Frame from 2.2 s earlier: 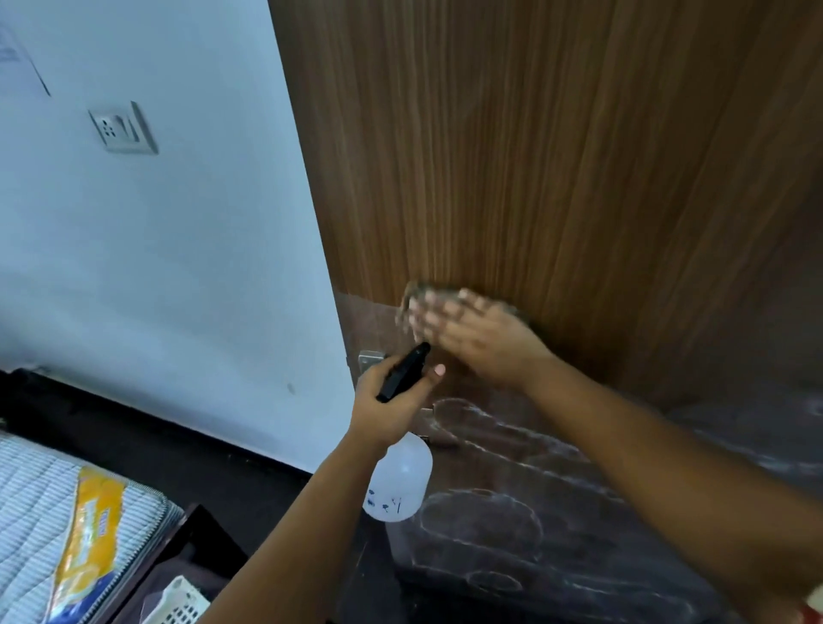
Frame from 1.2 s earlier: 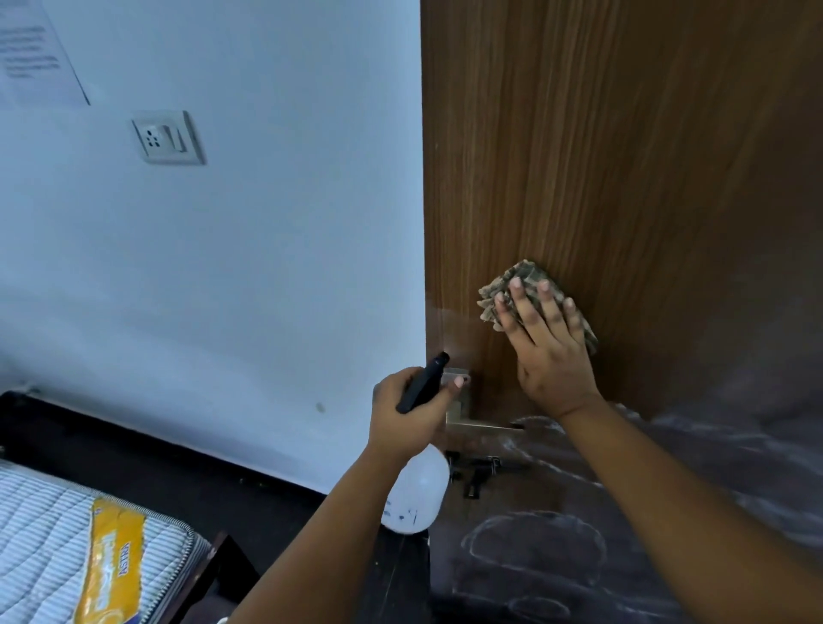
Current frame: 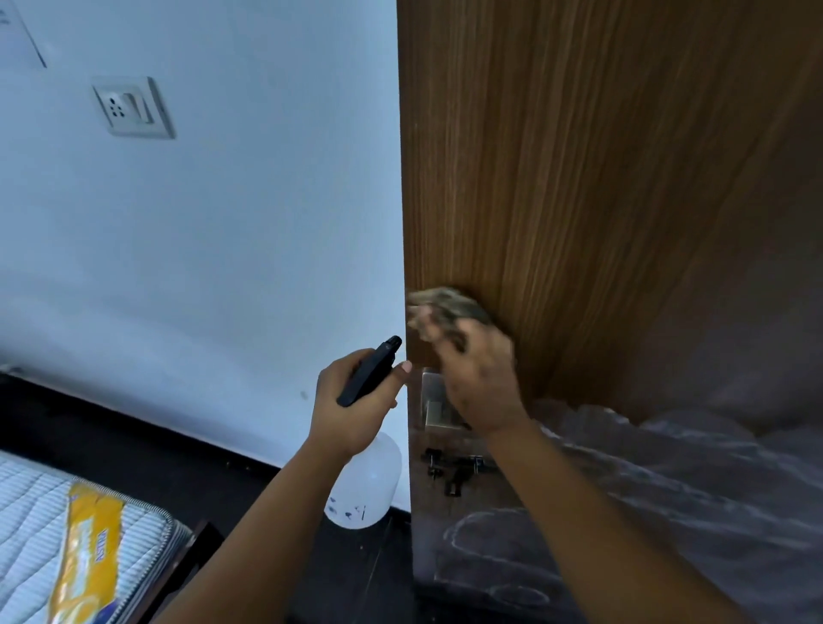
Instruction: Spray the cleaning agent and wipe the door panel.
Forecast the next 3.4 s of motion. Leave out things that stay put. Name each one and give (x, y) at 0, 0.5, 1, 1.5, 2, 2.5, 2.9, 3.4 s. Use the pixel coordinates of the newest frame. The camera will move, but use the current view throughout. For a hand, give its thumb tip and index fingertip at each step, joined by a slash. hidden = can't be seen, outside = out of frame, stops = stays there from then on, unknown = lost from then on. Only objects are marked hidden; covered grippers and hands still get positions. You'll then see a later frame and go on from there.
white spray bottle with black trigger: (363, 463) (364, 454) (428, 446) (521, 453) (693, 464) outside outside outside
brown checked cleaning cloth: (447, 313) (444, 127) (528, 305) (555, 327) outside outside outside outside
left hand: (407, 361)/(395, 374) (398, 348)/(393, 361) (474, 336)/(461, 361) (600, 354)/(570, 364) (789, 371)/(714, 387) outside outside outside
right hand: (449, 341)/(430, 305) (435, 181)/(436, 116) (512, 343)/(515, 299) (542, 371)/(539, 336) outside outside outside outside

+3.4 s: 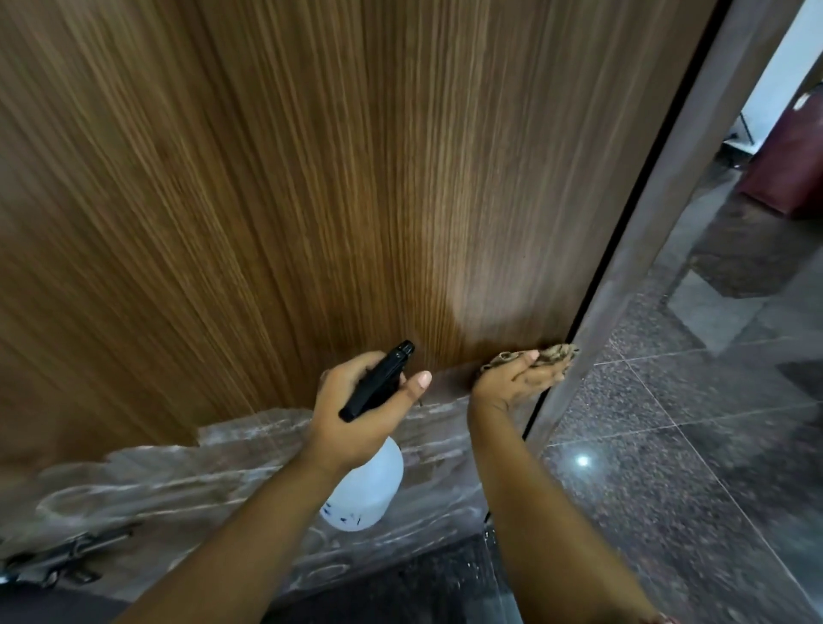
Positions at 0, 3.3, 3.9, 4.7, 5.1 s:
white spray bottle with black trigger: (363, 470) (318, 596) (269, 608) outside outside
brown checked cleaning cloth: (534, 359) (431, 408) (312, 422) (168, 352) (150, 364)
left hand: (425, 373)/(399, 393) (354, 475)/(343, 496) (308, 487)/(296, 504) (206, 525)/(199, 542) (136, 552)/(140, 570)
right hand: (539, 348)/(561, 356) (404, 424)/(455, 398) (337, 451)/(289, 442) (192, 391)/(129, 365) (152, 411)/(111, 368)

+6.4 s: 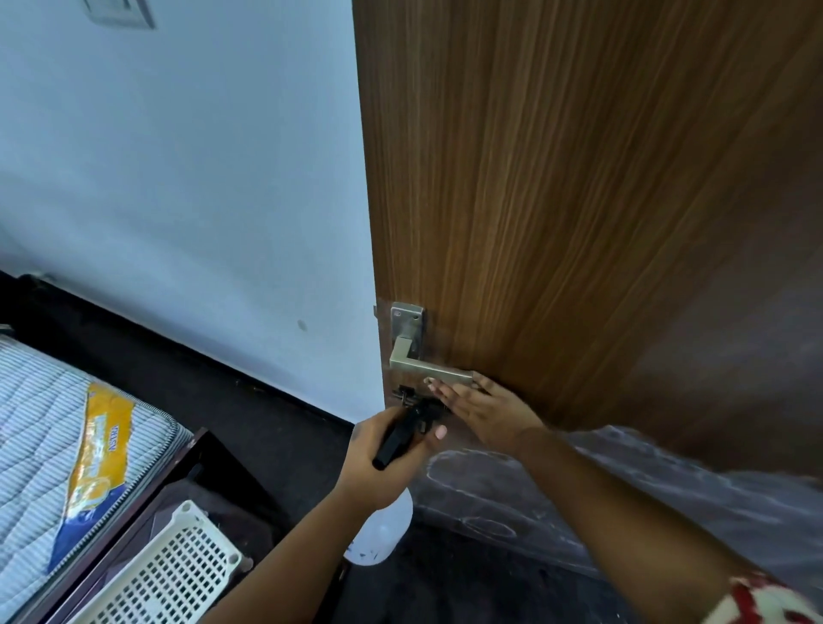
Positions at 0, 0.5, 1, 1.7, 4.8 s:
white spray bottle with black trigger: (382, 512) (381, 504) (391, 503) (359, 511) (585, 564)
brown checked cleaning cloth: (460, 390) (479, 279) (447, 326) (462, 348) (678, 379)
left hand: (442, 429)/(423, 443) (439, 416)/(420, 431) (447, 414)/(428, 429) (412, 420)/(383, 446) (644, 471)/(618, 472)
right hand: (468, 417)/(436, 387) (477, 313)/(471, 267) (456, 371)/(427, 336) (464, 385)/(455, 350) (630, 380)/(686, 360)

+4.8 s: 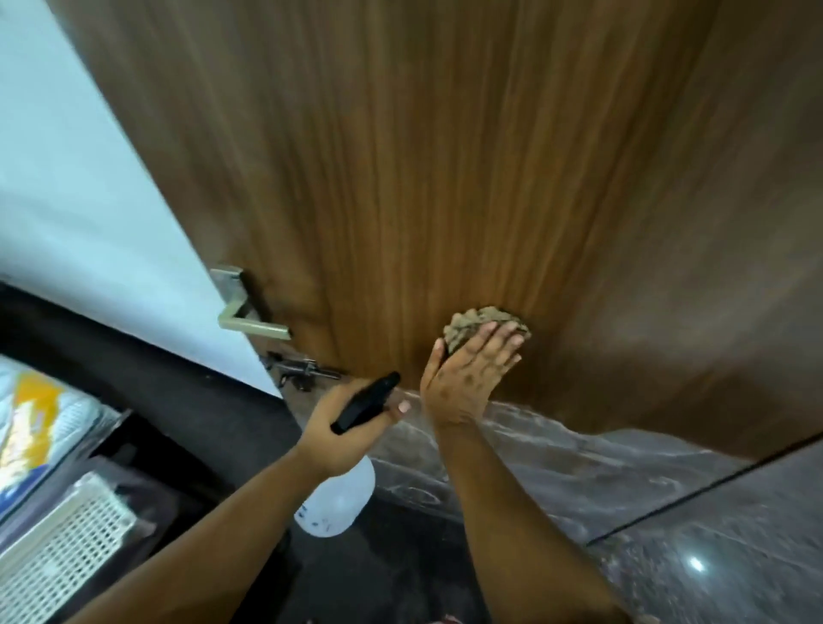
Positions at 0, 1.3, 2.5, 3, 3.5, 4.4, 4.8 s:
white spray bottle with black trigger: (338, 484) (163, 429) (69, 416) (102, 409) (121, 393) (108, 380) (87, 359)
brown checked cleaning cloth: (481, 327) (310, 347) hidden (264, 339) (247, 372) (165, 275) (191, 278)
left hand: (405, 403)/(396, 407) (225, 367)/(208, 381) (137, 334)/(118, 354) (168, 334)/(148, 351) (187, 329)/(169, 341) (151, 308)/(161, 324) (141, 290)/(135, 304)
right hand: (441, 330)/(487, 309) (318, 362)/(302, 335) unknown

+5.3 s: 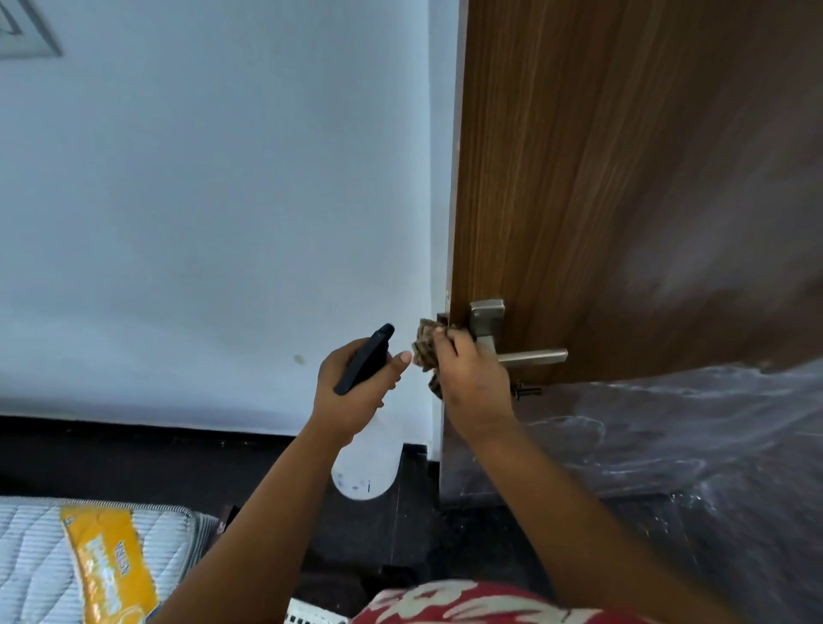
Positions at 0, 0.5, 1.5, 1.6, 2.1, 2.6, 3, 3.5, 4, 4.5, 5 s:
white spray bottle with black trigger: (366, 449) (356, 445) (367, 441) (367, 443) (378, 441) (387, 436) (398, 442) (496, 431) (607, 422) (729, 401) (750, 396)
brown checked cleaning cloth: (432, 347) (442, 387) (451, 393) (450, 396) (458, 313) (444, 352) (487, 388) (574, 382) (656, 376) (736, 371) outside
left hand: (406, 353)/(393, 371) (398, 352)/(385, 367) (412, 350)/(400, 365) (414, 351)/(401, 368) (417, 344)/(404, 363) (425, 338)/(416, 354) (437, 348)/(432, 357) (570, 355)/(551, 365) (693, 362)/(652, 375) (797, 348)/(751, 360) (811, 361)/(774, 360)
right hand: (447, 379)/(443, 339) (456, 426)/(454, 385) (462, 445)/(455, 410) (460, 425)/(454, 391) (455, 336)/(468, 294) (436, 408)/(444, 351) (511, 442)/(496, 392) unknown

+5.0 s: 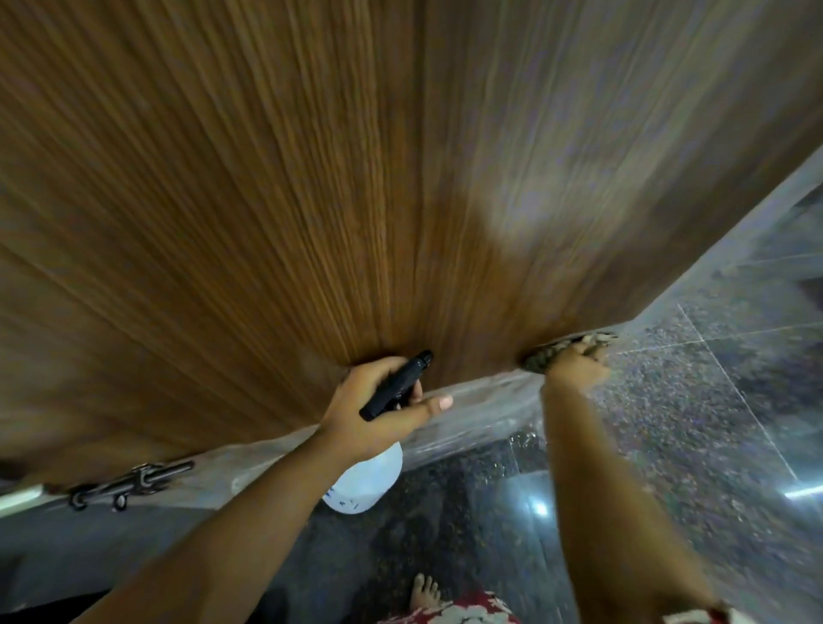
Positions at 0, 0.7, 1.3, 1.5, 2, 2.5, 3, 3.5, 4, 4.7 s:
white spray bottle with black trigger: (365, 466) (407, 479) (395, 487) (386, 488) (364, 526) (413, 509) (421, 468) (406, 486) (394, 494) (420, 483)
brown checked cleaning cloth: (566, 349) (531, 350) (569, 349) (550, 348) (520, 351) (532, 364) (536, 367) (566, 367) (449, 386) (469, 386)
left hand: (446, 400)/(415, 400) (473, 418)/(460, 417) (465, 421)/(445, 424) (451, 420)/(432, 424) (423, 450)/(409, 454) (453, 437)/(438, 444) (468, 421)/(452, 418) (453, 452)/(431, 436) (438, 465)/(422, 439) (469, 447)/(454, 437)
right hand: (585, 348)/(591, 361) (522, 352)/(559, 338) (580, 344)/(602, 338) (556, 346)/(585, 339) (476, 369)/(536, 341) (495, 384)/(539, 355) (515, 376)/(556, 356) (563, 368)/(602, 350) (446, 402)/(441, 382) (459, 394)/(465, 390)

